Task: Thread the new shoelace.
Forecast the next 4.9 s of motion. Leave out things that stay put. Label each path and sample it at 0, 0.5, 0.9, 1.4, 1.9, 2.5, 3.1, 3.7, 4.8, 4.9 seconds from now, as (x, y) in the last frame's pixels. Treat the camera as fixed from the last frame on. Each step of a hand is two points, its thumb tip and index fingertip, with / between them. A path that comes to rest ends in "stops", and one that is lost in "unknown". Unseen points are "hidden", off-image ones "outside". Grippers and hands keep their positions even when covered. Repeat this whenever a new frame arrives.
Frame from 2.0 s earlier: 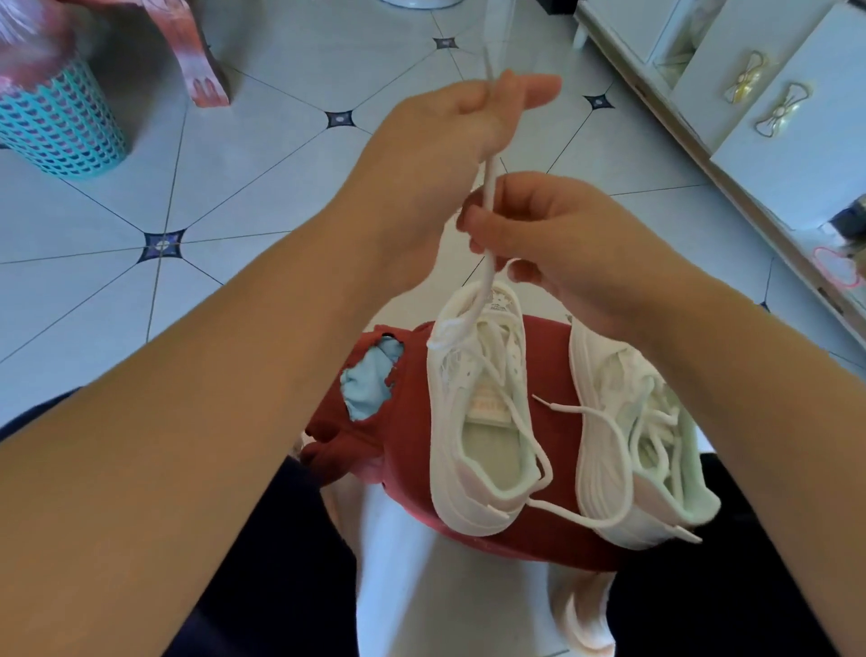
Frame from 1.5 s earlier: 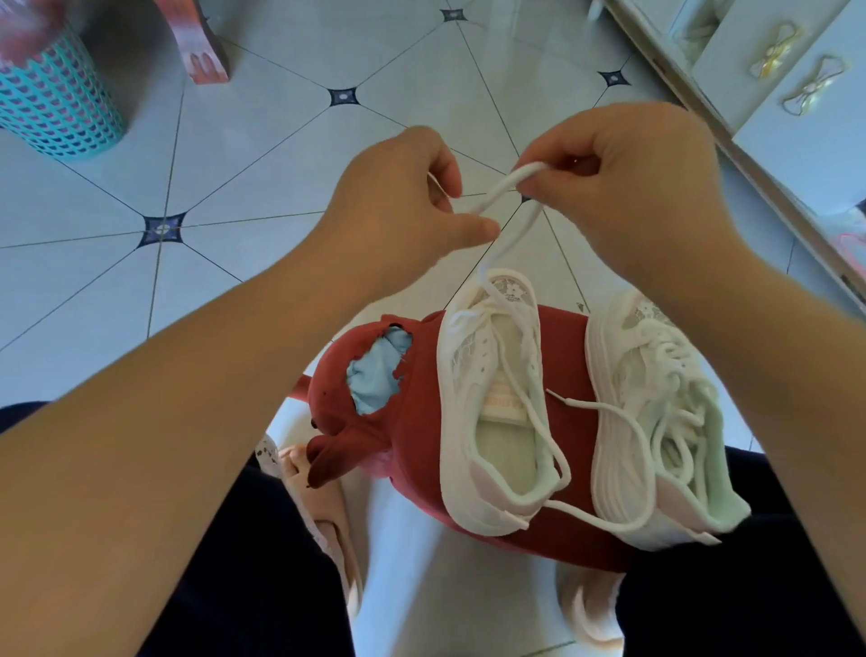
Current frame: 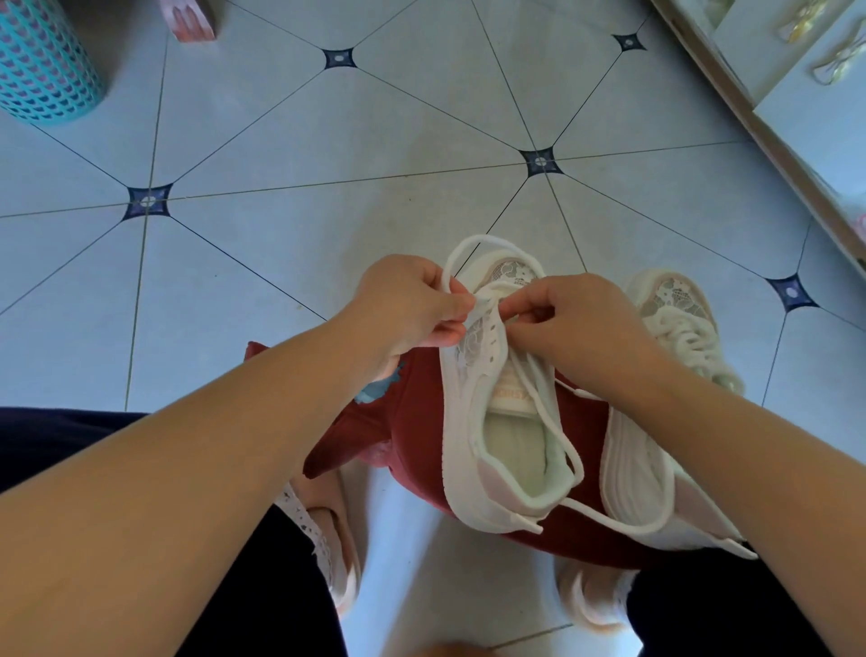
white sneaker: (503, 396) (507, 394) (512, 396) (507, 399) (521, 405) (521, 410) (514, 399) (515, 401) (527, 397) (526, 398)
white shoelace: (495, 291) (498, 295) (510, 300) (515, 315) (553, 333) (514, 313) (522, 325) (514, 326) (542, 358) (539, 359)
left hand: (470, 302)/(468, 303) (491, 302)/(488, 305) (489, 315)/(468, 282) (463, 306)/(453, 285) (488, 308)/(485, 294) (491, 313)/(488, 305) (469, 309)/(467, 299) (471, 300)/(498, 315) (538, 317)/(533, 297) (542, 316)/(531, 295)
right hand: (506, 318)/(485, 316) (496, 314)/(489, 315) (526, 300)/(523, 308) (746, 423)/(773, 442) (639, 315)/(644, 327) (499, 314)/(517, 307) (546, 355)/(570, 373) (594, 415)/(594, 415) (569, 299)/(565, 298) (562, 302)/(556, 300)

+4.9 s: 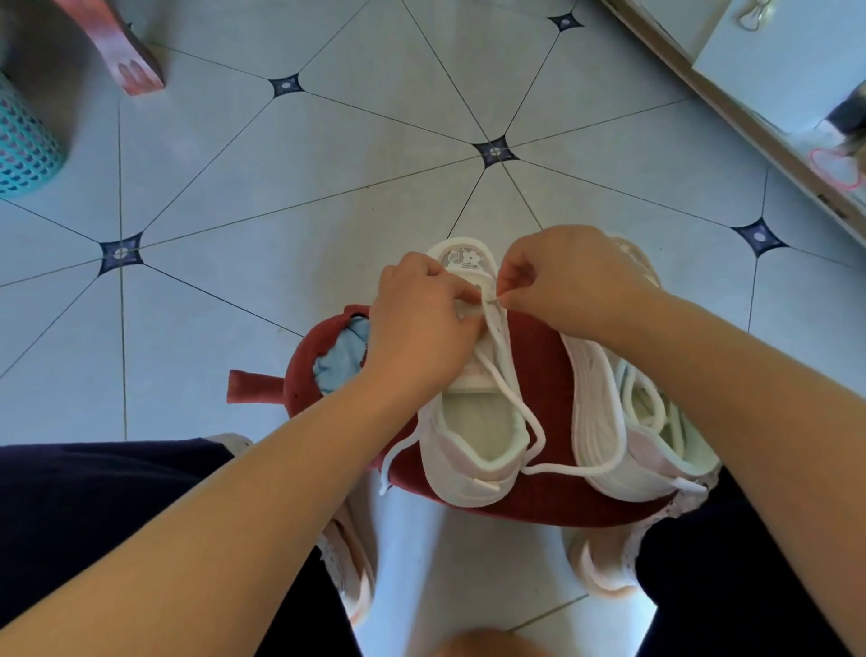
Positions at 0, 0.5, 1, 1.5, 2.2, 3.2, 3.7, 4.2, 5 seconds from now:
white sneaker: (474, 377) (472, 376) (467, 368) (454, 372) (457, 374) (451, 364) stops
white shoelace: (489, 339) (492, 323) (463, 296) (433, 283) (464, 295) (417, 286) (413, 274) (432, 271) (432, 264)
left hand: (484, 297)/(475, 280) (484, 286)/(476, 278) (421, 270)/(431, 284) (295, 113)/(282, 102) (435, 292)/(435, 287) (348, 205)/(353, 230) (342, 156)/(331, 164) (413, 234)/(420, 230) (439, 261)/(428, 235)
right hand: (500, 281)/(496, 280) (486, 288)/(488, 277) (498, 310)/(490, 284) (484, 304)/(491, 299) (504, 222)/(505, 209) (485, 300)/(504, 278) (462, 284)/(461, 269) (443, 265)/(439, 259) (427, 273)/(449, 224)

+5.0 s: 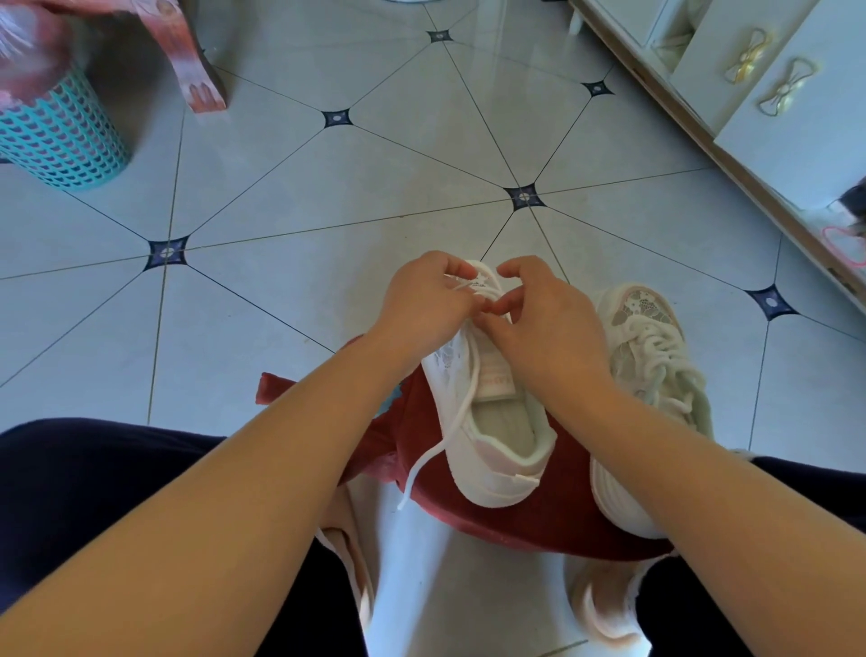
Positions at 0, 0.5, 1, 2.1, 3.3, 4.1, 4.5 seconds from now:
white shoelace: (478, 293) (494, 299) (545, 352) (508, 320) (488, 312) (478, 311) (479, 310)
left hand: (485, 291)/(476, 267) (468, 289)/(464, 253) (477, 309)/(489, 297) (509, 326)/(493, 325) (475, 345)/(464, 320) (438, 310)/(436, 299) (451, 318)/(457, 303)
right hand: (475, 301)/(497, 259) (559, 262)/(543, 242) (681, 467)/(606, 452) (517, 325)/(514, 317) (519, 321)/(520, 313) (509, 338)/(504, 340) (490, 329)/(497, 326)

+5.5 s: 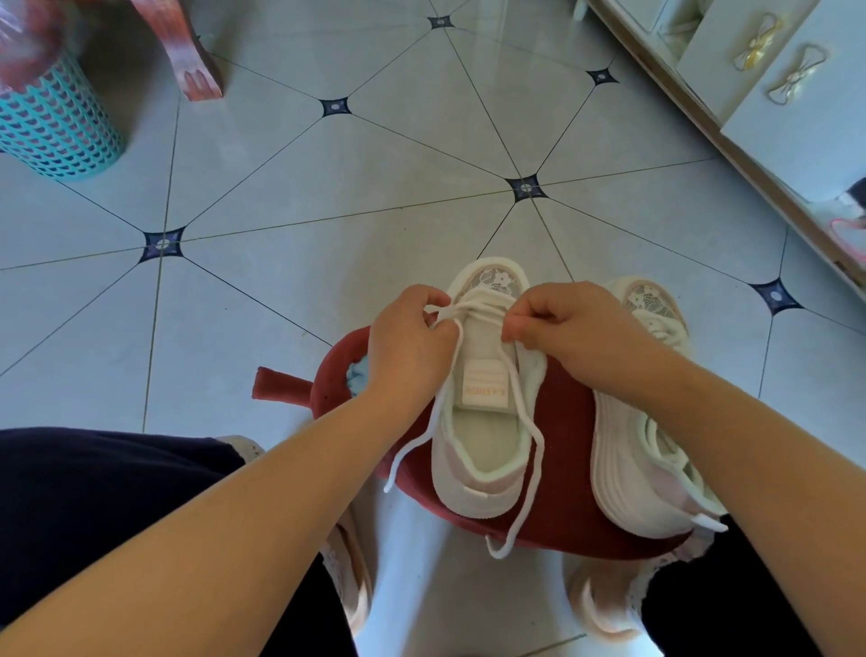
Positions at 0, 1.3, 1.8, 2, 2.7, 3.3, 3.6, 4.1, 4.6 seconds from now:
white sneaker: (484, 389) (490, 409) (489, 403) (495, 405) (508, 419) (506, 423) (503, 419) (487, 422) (486, 426)
white shoelace: (482, 310) (495, 336) (500, 321) (506, 328) (523, 333) (513, 343) (507, 345) (483, 338) (485, 336)
left hand: (440, 313)/(448, 293) (460, 334)/(486, 320) (462, 328)/(480, 316) (470, 323)/(473, 310) (528, 344)/(504, 342) (507, 406)/(518, 400) (490, 430)/(503, 421) (468, 392)/(454, 349) (431, 364)/(421, 388)
right hand: (497, 322)/(499, 339) (521, 378)/(520, 384) (517, 318)/(517, 318) (556, 306)/(552, 299) (520, 348)/(534, 375) (547, 355)/(549, 373) (535, 354)/(539, 367) (500, 341)/(506, 324) (515, 334)/(517, 332)

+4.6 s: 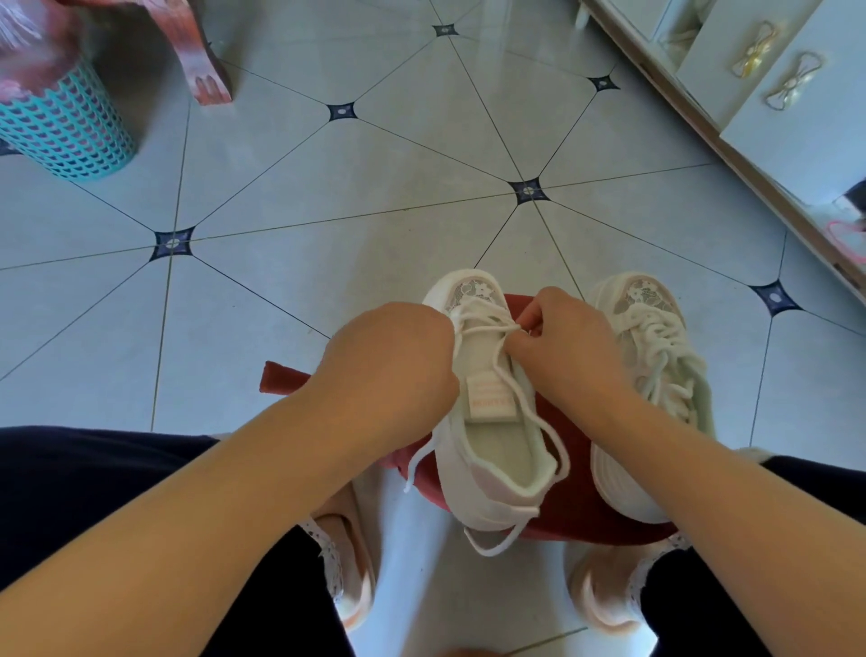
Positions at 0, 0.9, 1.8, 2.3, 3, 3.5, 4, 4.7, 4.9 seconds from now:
white sneaker: (489, 400) (500, 400) (508, 409) (506, 408) (506, 408) (506, 408) (506, 408) (494, 396) (498, 399)
white shoelace: (487, 325) (492, 334) (497, 321) (496, 319) (532, 287) (460, 309) (488, 300) (462, 320) (469, 326)
left hand: (435, 351)/(426, 373) (464, 436)/(471, 457) (469, 301)/(471, 320) (455, 289)/(461, 301) (588, 353)/(586, 362) (467, 243)/(483, 268) (500, 303)/(504, 341) (454, 325)/(457, 325) (460, 330)/(464, 334)
right hand: (516, 325)/(519, 323) (530, 316)/(531, 306) (518, 391)/(519, 314) (588, 254)/(574, 245) (532, 156)/(506, 125) (458, 383)/(452, 389) (516, 237)/(509, 247) (483, 315)/(474, 314) (489, 341)/(488, 345)

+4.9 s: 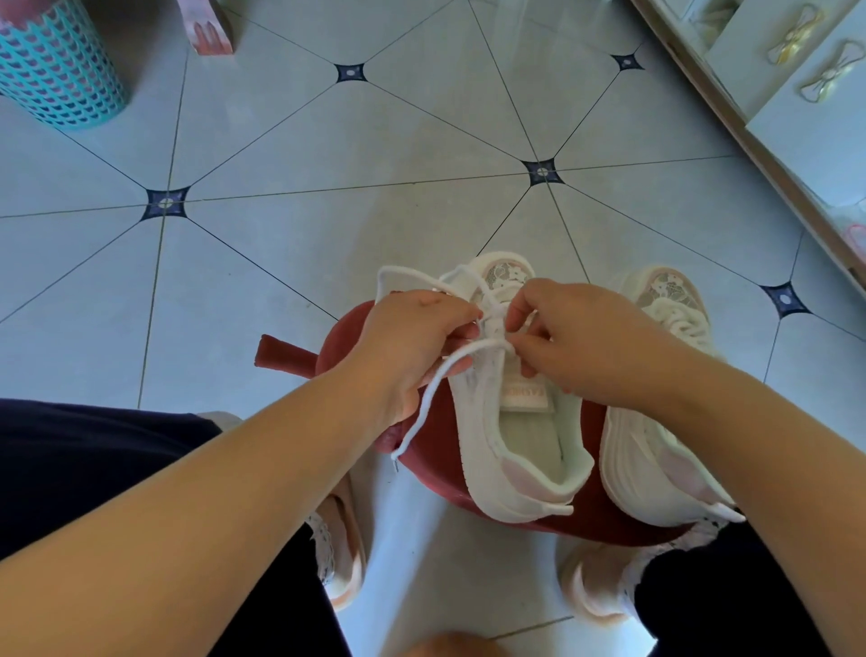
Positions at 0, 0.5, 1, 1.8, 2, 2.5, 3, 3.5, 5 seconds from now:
white shoelace: (487, 312) (492, 306) (491, 305) (521, 311) (519, 327) (502, 321) (518, 309) (522, 330) (535, 309)
left hand: (476, 315)/(481, 320) (491, 313)/(489, 314) (492, 323)/(494, 320) (489, 335)/(478, 312) (480, 332)/(471, 312) (484, 331)/(480, 313) (467, 322)/(456, 308) (521, 429)/(475, 401) (495, 321)/(479, 280)
right hand: (507, 329)/(506, 333) (491, 331)/(488, 327) (489, 325)/(486, 325) (677, 242)/(673, 245) (615, 271)/(642, 273) (506, 322)/(514, 300) (756, 201)/(735, 187) (619, 485)/(601, 529) (731, 262)/(719, 273)

